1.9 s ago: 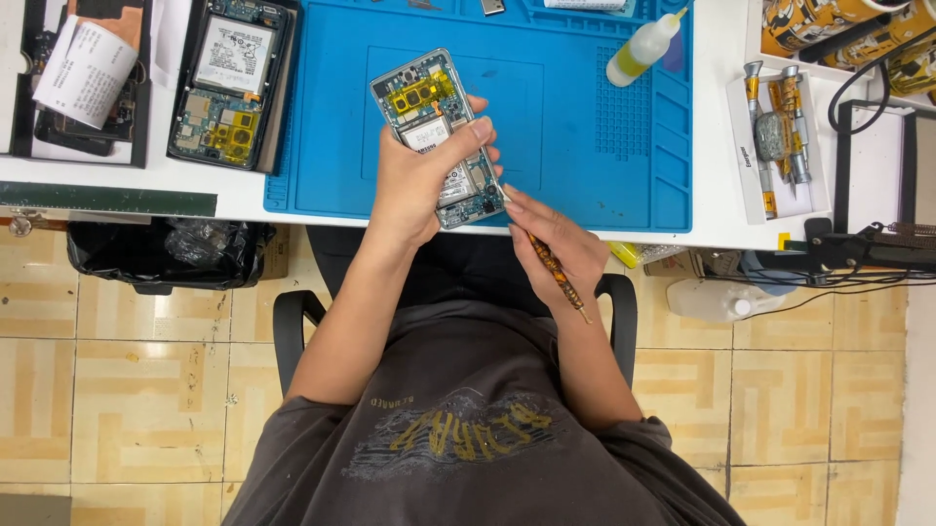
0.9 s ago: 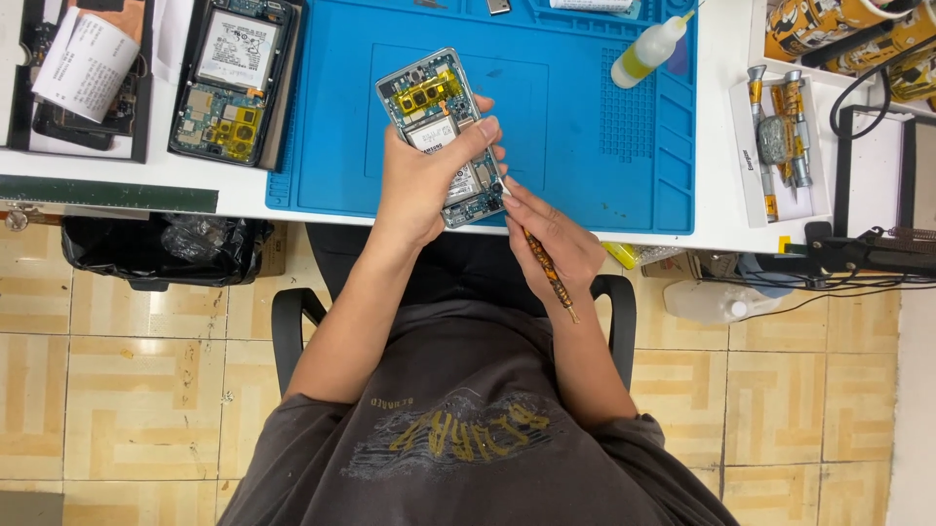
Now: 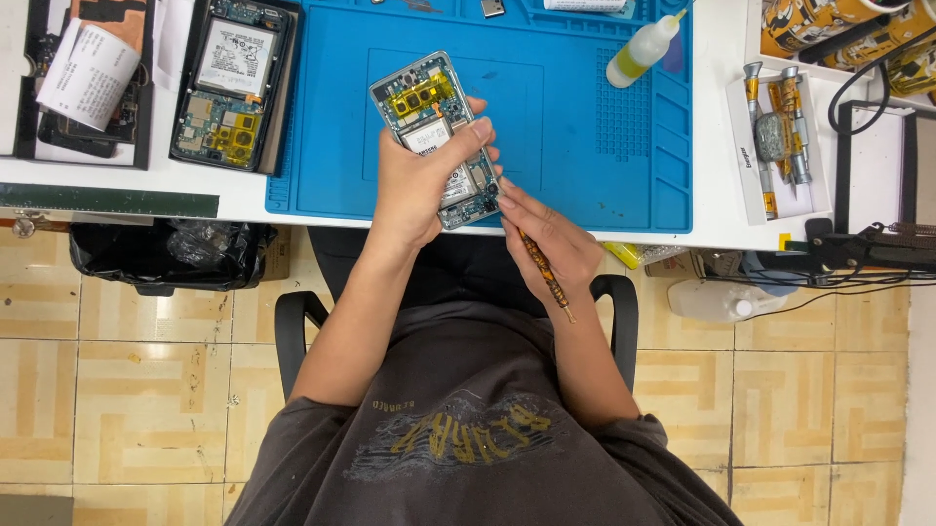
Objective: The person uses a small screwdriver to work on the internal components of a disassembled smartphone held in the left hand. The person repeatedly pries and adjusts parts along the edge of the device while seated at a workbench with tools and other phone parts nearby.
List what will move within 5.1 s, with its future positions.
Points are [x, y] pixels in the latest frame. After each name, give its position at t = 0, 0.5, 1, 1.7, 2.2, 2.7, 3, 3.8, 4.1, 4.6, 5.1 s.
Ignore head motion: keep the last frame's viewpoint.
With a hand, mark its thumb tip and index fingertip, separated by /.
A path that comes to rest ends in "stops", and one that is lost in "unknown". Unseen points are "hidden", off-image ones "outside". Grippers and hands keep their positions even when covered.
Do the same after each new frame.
orange patterned precision tool: [537, 257] [537, 257] [546, 257] [559, 260] [634, 232] [641, 181] [644, 182] [568, 229] [562, 241] [556, 247] [554, 250]
left hand: [489, 126]/[481, 107] [489, 126]/[481, 107] [496, 127]/[485, 104] [498, 130]/[487, 108] [488, 122]/[476, 103] [486, 122]/[475, 102] [485, 121]/[477, 102] [460, 115]/[454, 96] [464, 119]/[460, 99] [466, 125]/[463, 109] [472, 124]/[465, 106]
right hand: [502, 214]/[494, 200] [503, 211]/[494, 202] [508, 214]/[499, 205] [520, 221]/[516, 204] [601, 186]/[600, 166] [598, 142]/[600, 132] [595, 142]/[596, 133] [527, 203]/[525, 186] [513, 210]/[513, 195] stops

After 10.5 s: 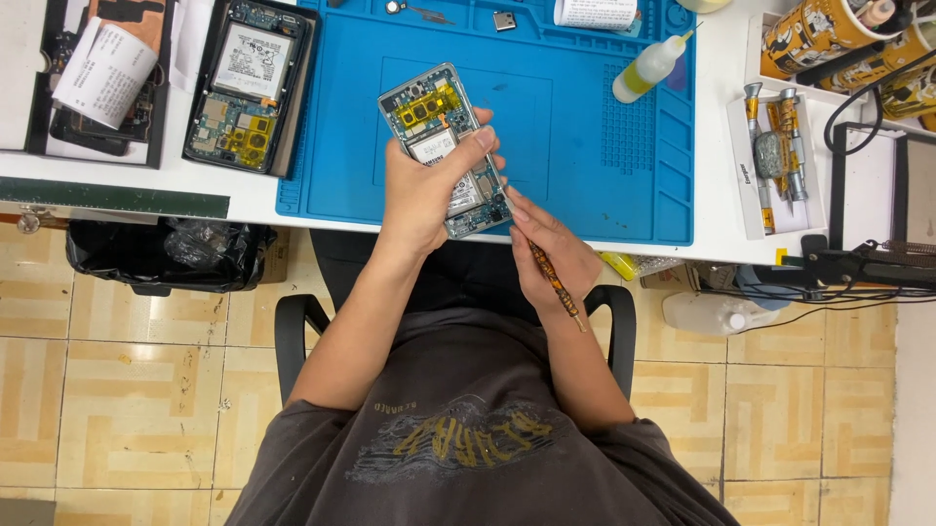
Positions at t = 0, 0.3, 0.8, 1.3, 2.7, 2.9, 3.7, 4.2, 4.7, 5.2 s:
opened silver-framed smartphone: [445, 150] [445, 153] [446, 153] [447, 153] [448, 154] [446, 154] [453, 161] [459, 156] stops
orange patterned precision tool: [546, 266] [546, 267] [551, 267] [551, 267] [648, 229] [545, 212] [505, 211] [667, 302] [746, 433] [743, 337]
left hand: [493, 132]/[486, 113] [494, 136]/[487, 116] [496, 134]/[488, 115] [497, 137]/[487, 118] [498, 139]/[488, 120] [495, 136]/[486, 115] [502, 144]/[487, 120] [513, 149]/[478, 120] [516, 149]/[477, 116] [456, 110]/[471, 106]
right hand: [511, 221]/[507, 217] [512, 223]/[508, 216] [516, 223]/[512, 215] [512, 221]/[511, 214] [619, 196]/[589, 189] [523, 198]/[521, 180] [515, 192]/[517, 205] [654, 247]/[617, 272] [695, 405]/[723, 421] [631, 290]/[606, 301]

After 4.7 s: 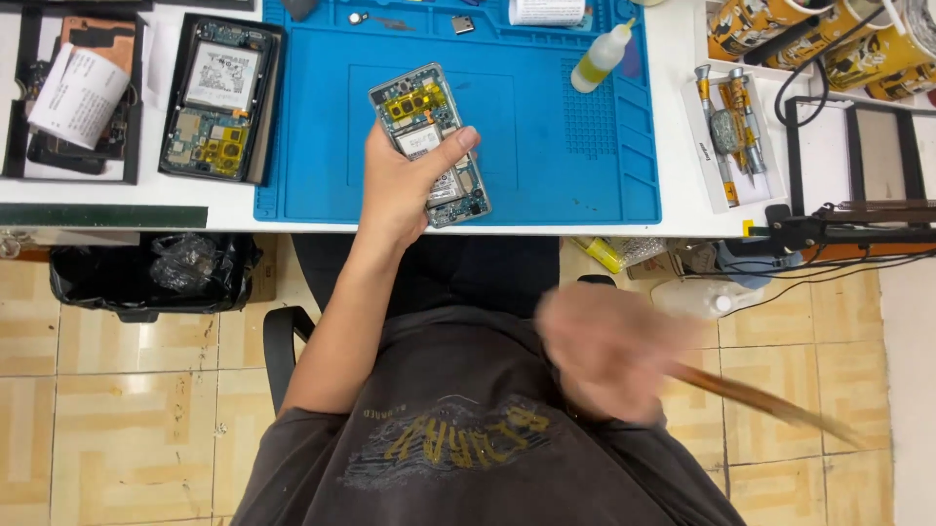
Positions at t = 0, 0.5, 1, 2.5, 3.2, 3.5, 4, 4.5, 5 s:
opened silver-framed smartphone: [429, 145] [427, 143] [442, 137] [436, 120] stops
orange patterned precision tool: [717, 386] [705, 294] [695, 207] [634, 198] [636, 201] [700, 135] [603, 67] [652, 198] [633, 202]
small squeeze bottle of yellow liquid: [600, 60] [600, 60] [600, 60] [623, 189] [628, 189] [663, 136] [579, 50] stops
left hand: [477, 134]/[439, 108] [414, 100]/[432, 98] [476, 142]/[440, 97] [466, 123]/[403, 63] [466, 124]/[406, 66] [472, 126]/[424, 69] [475, 122]/[407, 52] [474, 131]/[396, 65] [477, 128]/[407, 47]
right hand: [669, 365]/[694, 376] [597, 259]/[574, 271] [698, 161]/[636, 170] [602, 192]/[614, 161] [608, 193]/[618, 170] [642, 139]/[679, 110] [558, 81]/[612, 7] [646, 171]/[638, 140] [606, 177]/[594, 160]

